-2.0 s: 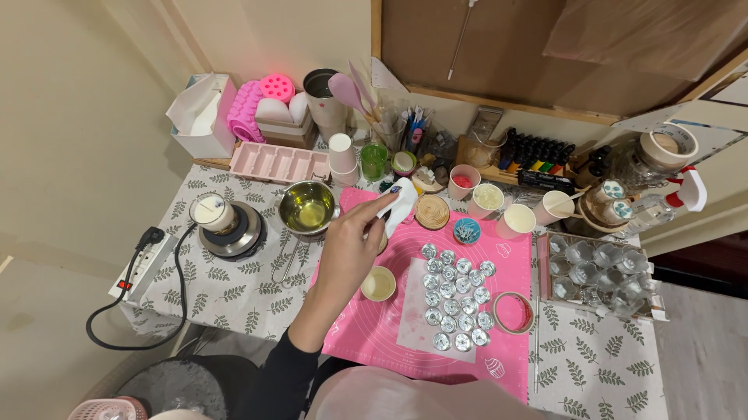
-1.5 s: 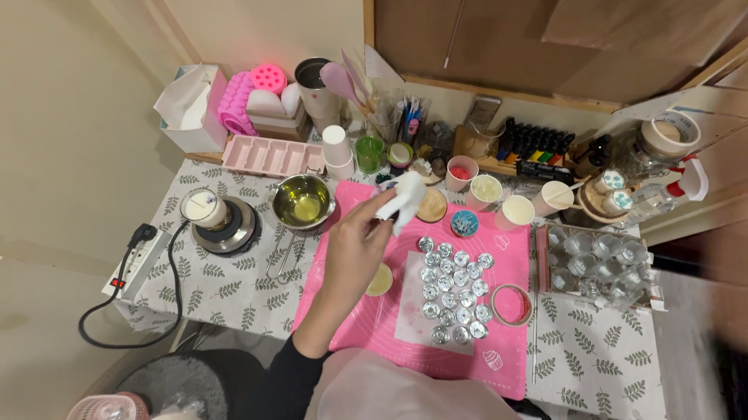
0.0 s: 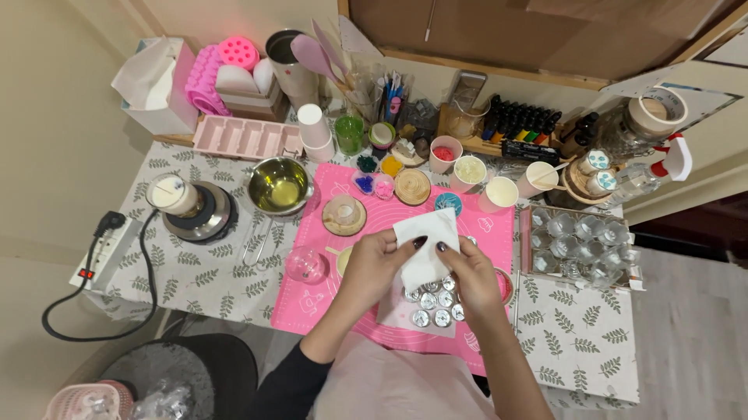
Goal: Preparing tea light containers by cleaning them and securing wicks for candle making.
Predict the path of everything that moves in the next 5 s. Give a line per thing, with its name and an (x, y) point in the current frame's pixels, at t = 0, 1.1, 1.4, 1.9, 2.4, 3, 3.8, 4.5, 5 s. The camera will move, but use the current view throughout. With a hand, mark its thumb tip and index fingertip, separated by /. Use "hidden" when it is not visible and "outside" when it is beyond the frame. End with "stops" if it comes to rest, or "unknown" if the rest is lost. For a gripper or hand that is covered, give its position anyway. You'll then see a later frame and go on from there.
white paper tissue: (425, 245) (558, 310) (561, 317) stops
candle wick with metal base: hidden hidden hidden hidden hidden hidden (310, 249) (305, 248) (389, 235)
left hand: (416, 244)/(425, 241) (355, 251)/(328, 220) (298, 262)/(316, 258) (245, 235)/(236, 216) (266, 258)/(261, 218) (298, 285)/(298, 226) (281, 265)/(283, 235) (292, 248)/(303, 245) (374, 237)/(385, 229)
right hand: (443, 250)/(434, 240) (546, 302)/(577, 291) (455, 282)/(455, 267) (407, 260)/(408, 251) (346, 268)/(343, 240) (319, 259)/(321, 253) (314, 253)/(318, 248) (312, 250)/(307, 244) (411, 270)/(409, 258)

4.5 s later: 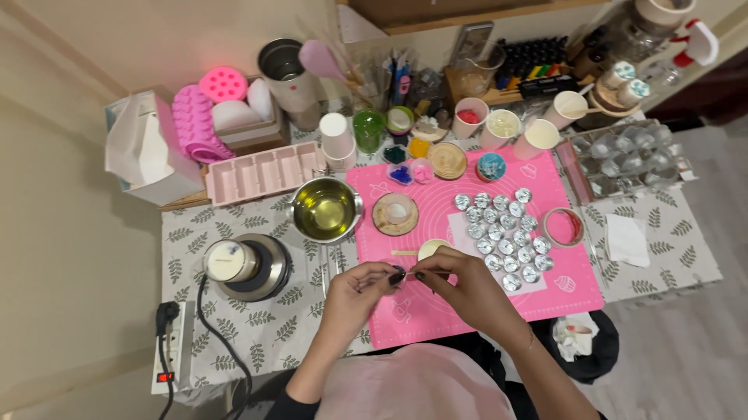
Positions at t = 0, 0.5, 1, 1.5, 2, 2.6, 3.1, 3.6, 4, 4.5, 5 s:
roll of double-sided tape: (563, 226) (563, 226) (562, 223) (588, 191) (555, 206) (574, 208) (594, 250) (586, 259) (573, 241) (584, 210) (591, 223)
candle wick with metal base: (408, 274) (487, 229) (545, 211) hidden hidden hidden hidden hidden hidden hidden hidden
left hand: (389, 278)/(397, 270) (474, 237)/(477, 225) (543, 222)/(545, 211) (619, 243)/(621, 233) (561, 223)/(564, 213) (590, 254)/(585, 244) (585, 281)/(591, 270) (571, 281)/(568, 274) (534, 236)/(537, 240) (597, 238)/(595, 233) (621, 263)/(615, 253)
right hand: (424, 276)/(414, 271) (511, 253)/(501, 242) (570, 246)/(570, 236) (618, 220)/(601, 207) (586, 236)/(574, 212) (610, 209)/(596, 193) (642, 246)/(613, 237) (628, 244)/(611, 243) (639, 215)/(636, 202) (615, 193)/(610, 187) (625, 221)/(610, 202)

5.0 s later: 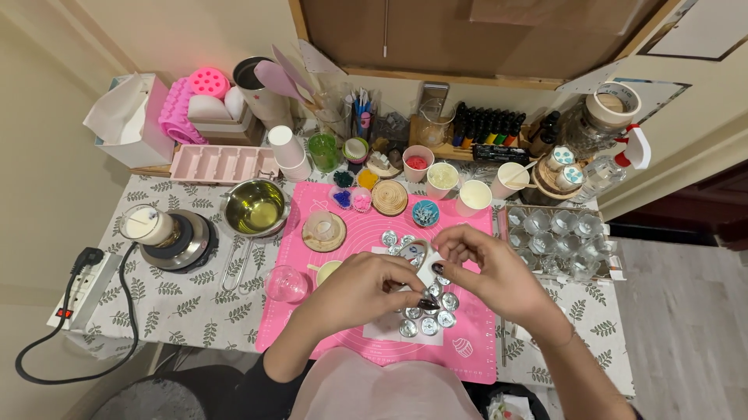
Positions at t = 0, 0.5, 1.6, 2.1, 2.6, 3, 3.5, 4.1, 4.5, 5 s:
roll of double-sided tape: (416, 266) (399, 302) (414, 300) (477, 288) (503, 281) (483, 296) (495, 301) stops
candle wick with metal base: hidden hidden (406, 337) (444, 306) (452, 273) (452, 283) (474, 275) hidden hidden hidden
small white piece of tape: hidden hidden (452, 279) (610, 228) (552, 243) (482, 253) (495, 274) (461, 270) (457, 268) (456, 263)
left hand: (415, 304)/(420, 296) (422, 309)/(426, 298) (432, 289)/(443, 286) (460, 277)/(469, 276) (441, 279)/(447, 275) (444, 293)/(451, 285) (469, 286)/(473, 269) (455, 279)/(456, 264) (449, 279)/(450, 265) (443, 276)/(441, 268)
right hand: (441, 270)/(435, 250) (436, 278)/(433, 272) (464, 280)/(461, 269) (620, 271)/(634, 257) (526, 277)/(552, 249) (498, 284)/(484, 253) (512, 279)/(511, 267) (470, 272)/(468, 266) (484, 266)/(509, 231) (461, 284)/(464, 272)

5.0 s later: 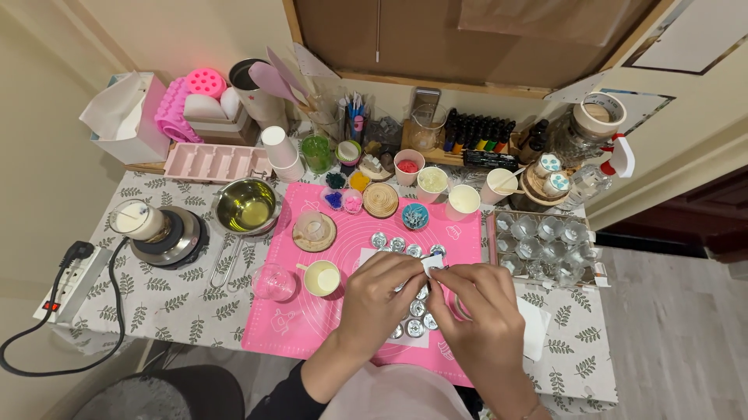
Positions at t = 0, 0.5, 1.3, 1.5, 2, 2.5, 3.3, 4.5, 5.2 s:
candle wick with metal base: hidden hidden (428, 275) (429, 275) (426, 276) (423, 277) (410, 266) stops
small white piece of tape: (432, 264) (434, 263) (439, 269) (445, 269) (455, 276) (460, 274) (452, 261) stops
left hand: (420, 276)/(418, 268) (425, 276)/(423, 268) (431, 282)/(432, 272) (427, 284)/(431, 269) (439, 275)/(436, 282) (441, 276)/(440, 276) (440, 264)/(435, 261) (435, 260)/(430, 249) (429, 259)/(425, 248)
right hand: (436, 284)/(438, 272) (437, 284)/(440, 270) (457, 287)/(457, 273) (463, 280)/(456, 273) (468, 283)/(460, 270) (480, 278)/(462, 270) (467, 273)/(461, 257) (465, 265)/(456, 254) (460, 264)/(452, 255)

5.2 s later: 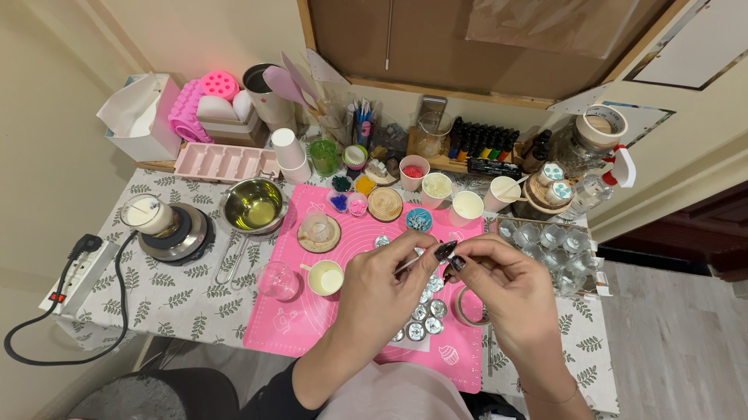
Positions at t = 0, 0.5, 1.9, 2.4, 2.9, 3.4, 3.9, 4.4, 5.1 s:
left hand: (434, 254)/(429, 245) (437, 256)/(432, 247) (440, 263)/(435, 253) stops

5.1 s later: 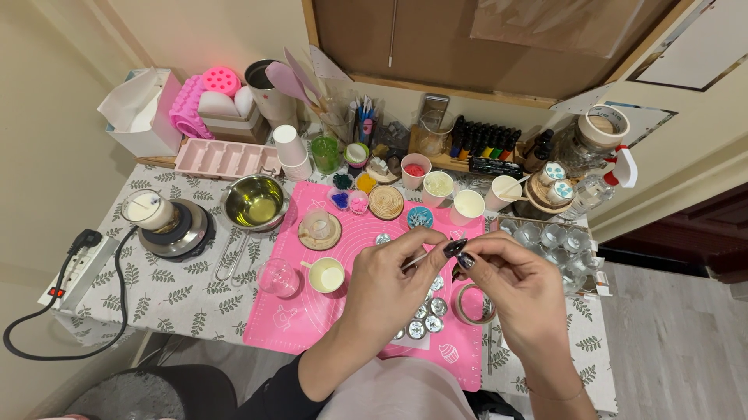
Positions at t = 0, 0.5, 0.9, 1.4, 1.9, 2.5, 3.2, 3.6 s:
right hand: (469, 262)/(464, 249) (469, 260)/(464, 249) (470, 263)/(463, 252) (469, 263)/(463, 252) (473, 265)/(463, 253) (474, 273)/(479, 246) (463, 274)/(462, 257) (466, 272)/(461, 258)

